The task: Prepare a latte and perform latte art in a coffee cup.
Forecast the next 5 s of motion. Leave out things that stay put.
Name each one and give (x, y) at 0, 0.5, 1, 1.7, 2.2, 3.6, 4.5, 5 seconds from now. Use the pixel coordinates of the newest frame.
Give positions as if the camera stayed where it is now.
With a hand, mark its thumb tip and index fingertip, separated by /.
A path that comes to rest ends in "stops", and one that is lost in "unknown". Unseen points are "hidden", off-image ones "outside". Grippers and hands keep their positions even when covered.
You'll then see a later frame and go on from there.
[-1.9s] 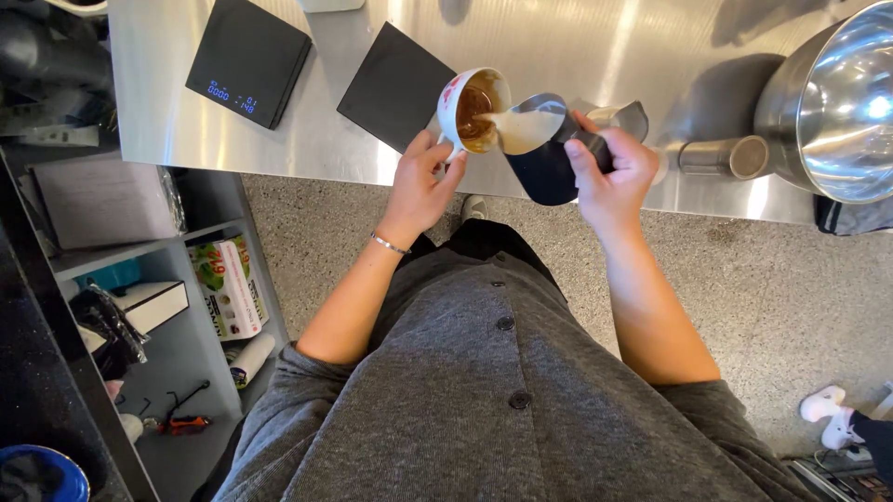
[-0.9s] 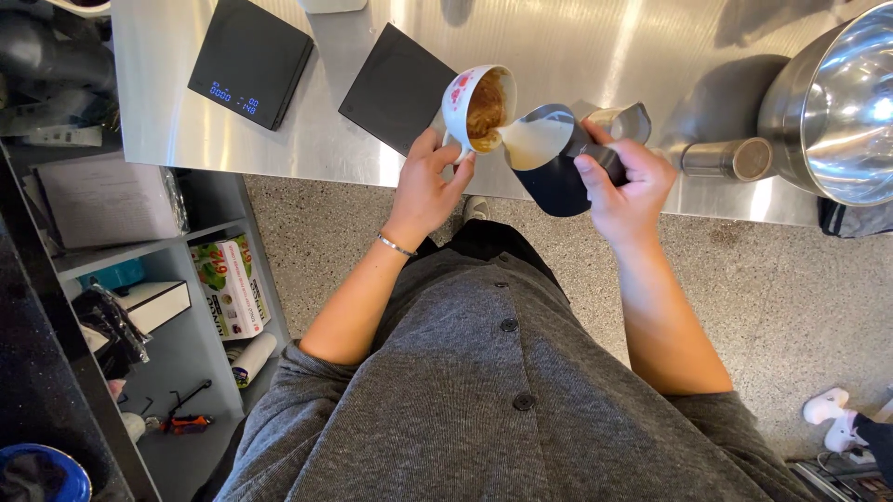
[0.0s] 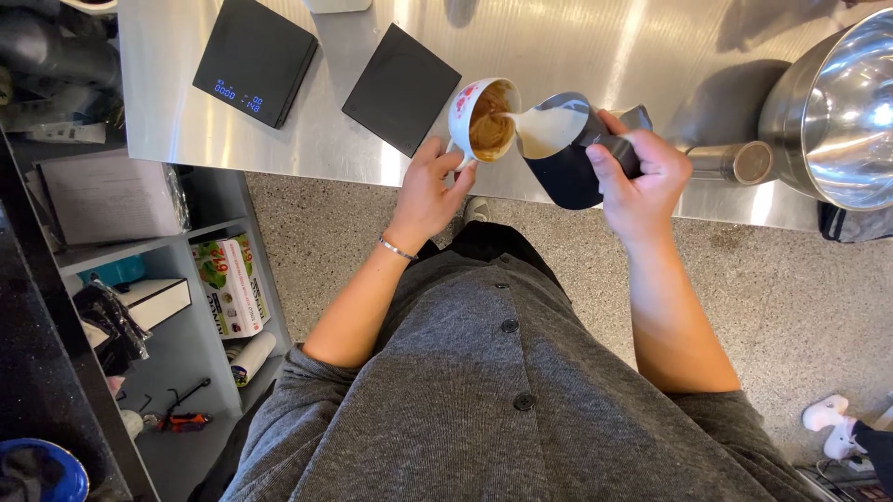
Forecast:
white coffee cup with red floral pattern: (484, 119) (482, 120) (483, 120) (476, 123) (465, 124) (425, 132) stops
black milk pitcher: (567, 151) (559, 153) (552, 152) (541, 154) (533, 153) (489, 150) (500, 157) (508, 158)
left hand: (474, 167)/(462, 171) (472, 167)/(458, 172) (474, 167)/(464, 173) (470, 170)/(459, 175) (461, 171)/(449, 179) (425, 179)/(424, 184) stops
right hand: (588, 145)/(608, 153) (579, 148)/(596, 141) (573, 140)/(588, 144) (557, 143)/(572, 138) (547, 141)/(564, 146) (501, 134)/(520, 140) (510, 139)/(534, 145) (521, 143)/(543, 149)

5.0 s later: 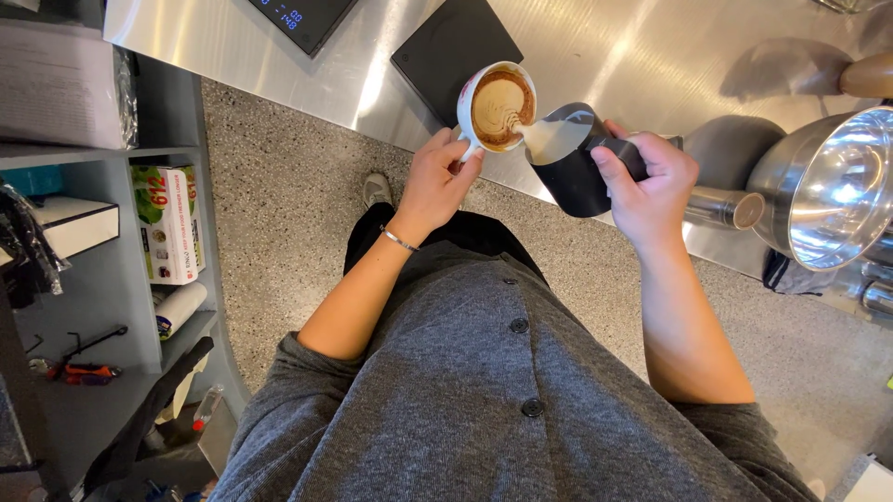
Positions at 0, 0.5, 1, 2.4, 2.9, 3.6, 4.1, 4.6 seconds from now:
white coffee cup with red floral pattern: (497, 106) (501, 110) (501, 111) (508, 115) (512, 120) (521, 135) (524, 141) (536, 150)
black milk pitcher: (575, 159) (577, 163) (579, 166) (595, 161) (595, 158) (596, 154) (595, 152) (607, 156)
left hand: (482, 155)/(471, 163) (484, 157)/(476, 165) (483, 160)/(475, 167) (487, 158)/(475, 170) (491, 162)/(480, 172) (499, 174)/(491, 181) (504, 179)/(498, 186) (514, 186)/(511, 191)
right hand: (596, 147)/(612, 158) (596, 153)/(612, 158) (597, 156)/(614, 155) (613, 151)/(633, 155) (614, 147)/(634, 150) (611, 144)/(633, 146) (612, 144)/(632, 147) (631, 151)/(649, 153)

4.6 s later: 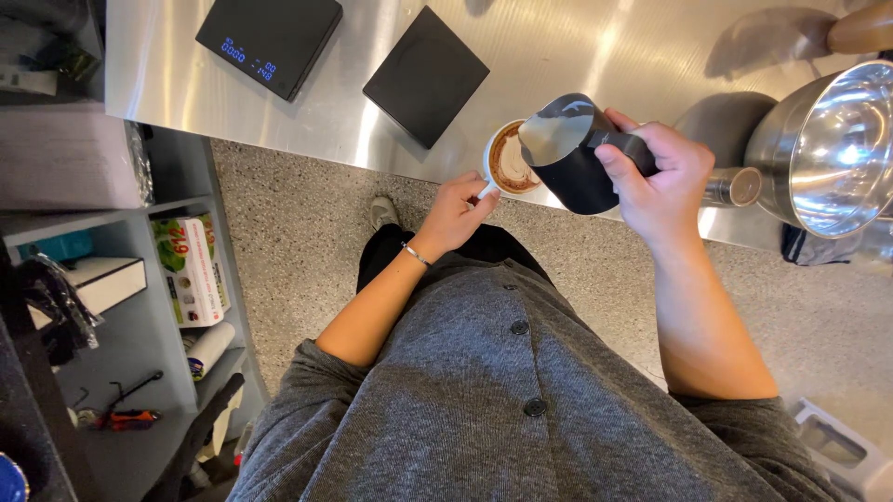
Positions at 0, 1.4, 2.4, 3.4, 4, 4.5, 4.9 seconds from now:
white coffee cup with red floral pattern: (512, 156) (547, 112) (545, 108) (559, 91) (611, 97) (562, 107) (508, 120)
black milk pitcher: (573, 153) (594, 168) (622, 132) (605, 124) (602, 131) (592, 151) (588, 150)
left hand: (496, 194)/(495, 199) (527, 163)/(521, 179) (537, 161)/(531, 179) (539, 144)/(517, 153) (569, 154)/(560, 143) (539, 155)/(529, 163) (493, 159)/(486, 183)
right hand: (595, 146)/(615, 145) (583, 211)/(578, 201) (568, 185)/(560, 177) (546, 171)/(539, 160) (562, 168)/(547, 161) (567, 196)/(554, 192) (575, 198)/(566, 199)

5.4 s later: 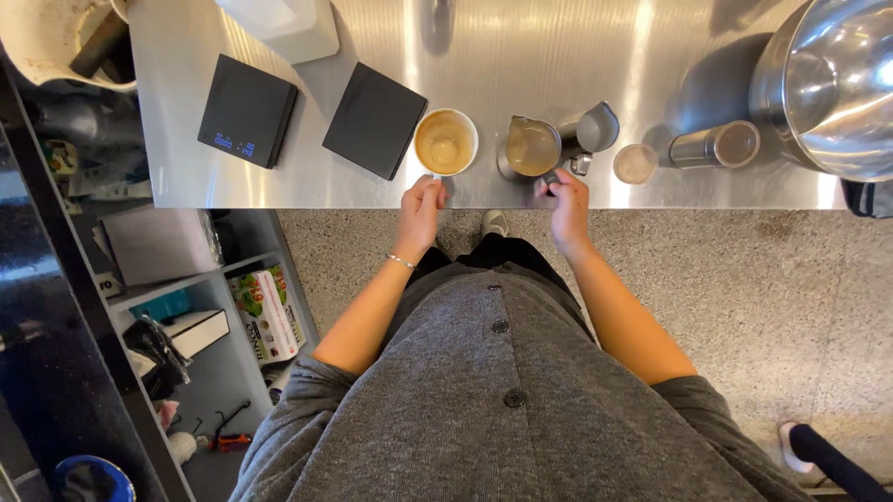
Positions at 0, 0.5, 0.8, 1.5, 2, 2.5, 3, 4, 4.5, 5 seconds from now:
white coffee cup with red floral pattern: (445, 142) (458, 154) (464, 159) (475, 159) (461, 129) (603, 117) (664, 152) (701, 189) (672, 179) (633, 159)
black milk pitcher: (530, 148) (511, 171) (513, 176) (531, 179) (528, 152) stops
stainless steel cocoa shaker: (716, 146) (716, 146) (716, 146) (716, 146) (716, 146) (722, 153) (787, 173) (791, 195) (754, 201) (730, 139)
left hand: (436, 181)/(438, 205) (445, 191)/(445, 209) (451, 194)/(451, 204) (460, 193)/(459, 204) (447, 173)/(450, 193) (574, 163)/(567, 188) (637, 189)/(619, 205) (672, 214)/(653, 221) (636, 200)/(629, 213) (600, 186)/(591, 203)
right hand: (552, 187)/(543, 192) (547, 168)/(549, 185) (533, 167)/(541, 176) (568, 184)/(568, 198) (544, 185)/(527, 193) (688, 162)/(755, 155) (763, 190)/(825, 140) (760, 217)/(799, 168) (728, 212)/(776, 183) (687, 163)/(752, 133)

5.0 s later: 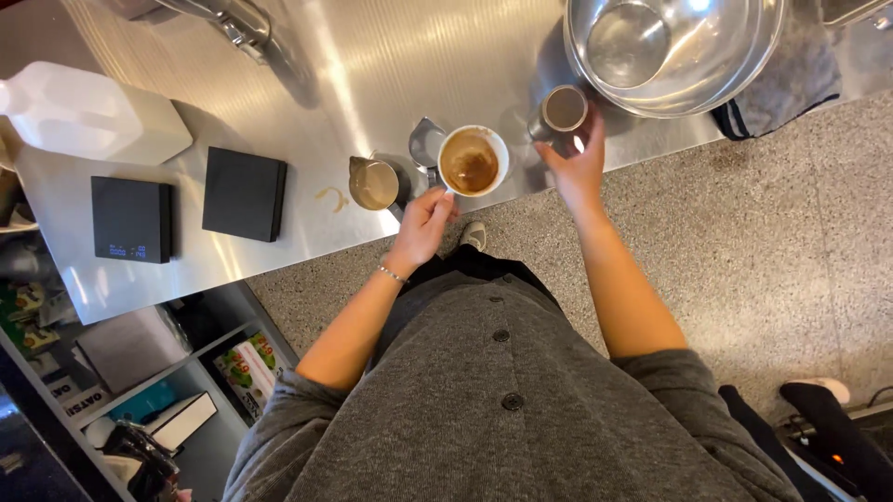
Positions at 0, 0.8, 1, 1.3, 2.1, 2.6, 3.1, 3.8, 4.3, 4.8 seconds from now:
white coffee cup with red floral pattern: (473, 160) (365, 181) (317, 179) (294, 184) (273, 182) (287, 179) (297, 181) (290, 190) (289, 192) (300, 198)
black milk pitcher: (378, 183) (382, 185) (383, 185) (386, 179) (364, 183) (373, 190) (392, 181) (361, 184) (338, 198) (339, 220)
left hand: (450, 195)/(453, 212) (344, 218)/(358, 232) (304, 219)/(316, 237) (278, 226)/(292, 242) (266, 222)/(284, 239) (283, 218)/(299, 236) (295, 219)/(308, 240) (293, 229)/(305, 226) (291, 229)/(301, 230) (303, 232)/(309, 230)
right hand: (536, 146)/(582, 101) (445, 227)/(448, 223) (399, 234)/(412, 210) (406, 212)/(409, 227) (402, 199)/(409, 219) (411, 201)/(419, 222) (414, 215)/(421, 218) (392, 196)/(407, 190) (373, 197)/(396, 188) (362, 210)/(380, 205)

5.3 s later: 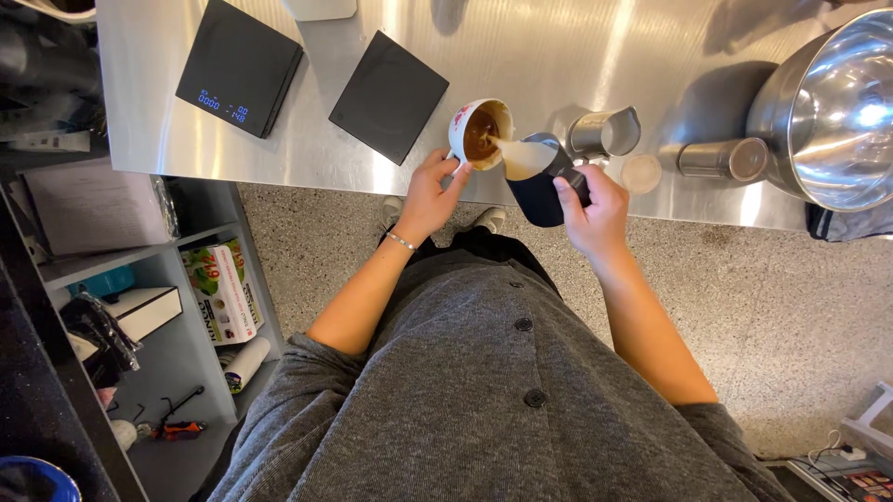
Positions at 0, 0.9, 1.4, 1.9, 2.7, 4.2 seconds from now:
white coffee cup with red floral pattern: (480, 134) (485, 135) (486, 139) (487, 145) (496, 153) (490, 146)
black milk pitcher: (541, 179) (539, 188) (539, 192) (550, 183) (562, 174) (535, 181)
left hand: (470, 169)/(465, 174) (472, 168)/(467, 178) (474, 173)/(469, 181) (473, 176)/(469, 184) stops
right hand: (557, 179)/(568, 178) (553, 192)/(565, 190) (550, 193)/(562, 192) (560, 185)/(574, 183) (590, 180)/(602, 180) (545, 176)/(558, 174)

